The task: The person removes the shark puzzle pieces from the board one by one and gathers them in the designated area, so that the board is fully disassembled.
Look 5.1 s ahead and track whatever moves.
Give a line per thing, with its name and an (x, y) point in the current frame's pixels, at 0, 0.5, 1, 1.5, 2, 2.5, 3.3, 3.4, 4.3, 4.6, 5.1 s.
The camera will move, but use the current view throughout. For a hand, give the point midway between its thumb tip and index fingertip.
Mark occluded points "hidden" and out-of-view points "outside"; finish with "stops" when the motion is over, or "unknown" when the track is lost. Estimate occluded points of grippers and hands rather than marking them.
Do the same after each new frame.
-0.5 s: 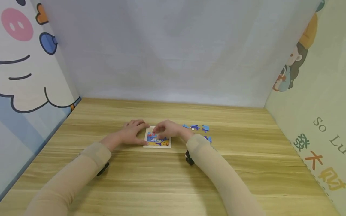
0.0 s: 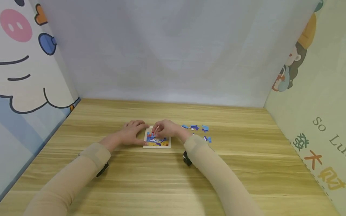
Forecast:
blue and red puzzle piece: (151, 136) (151, 135) (151, 135) (151, 135) (153, 133) (161, 131) (179, 134) (180, 135) (183, 138) stops
right hand: (154, 133) (153, 132) (152, 132) (152, 131) (155, 129) (163, 128) (180, 130) (180, 132) (181, 132) (173, 132) (164, 137)

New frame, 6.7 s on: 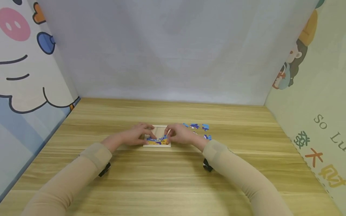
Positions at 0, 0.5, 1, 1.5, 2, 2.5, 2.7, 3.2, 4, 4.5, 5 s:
blue and orange corner puzzle piece: (164, 140) (168, 136) (183, 133) (201, 140) (209, 148) stops
right hand: (164, 136) (168, 132) (182, 129) (198, 136) (206, 143) (206, 144) (206, 144) (199, 137) (167, 134) (157, 138) (157, 139)

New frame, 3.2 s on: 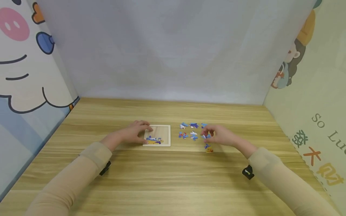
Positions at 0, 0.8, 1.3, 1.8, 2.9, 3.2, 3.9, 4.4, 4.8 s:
blue, white and yellow puzzle piece: (157, 141) (157, 141) (157, 141) (157, 141) (159, 135) (167, 130) (185, 137) (195, 146) (194, 148)
right hand: (199, 136) (166, 133) (157, 137) (157, 138) (159, 131) (166, 127) (184, 133) (192, 141) (193, 144)

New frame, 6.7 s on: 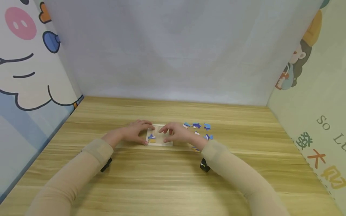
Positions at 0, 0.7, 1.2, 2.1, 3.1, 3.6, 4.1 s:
blue and yellow corner puzzle piece: (152, 139) (152, 139) (153, 139) (152, 138) (163, 137) (178, 140) (184, 145)
right hand: (160, 135) (156, 137) (156, 137) (153, 136) (163, 133) (176, 136) (182, 140)

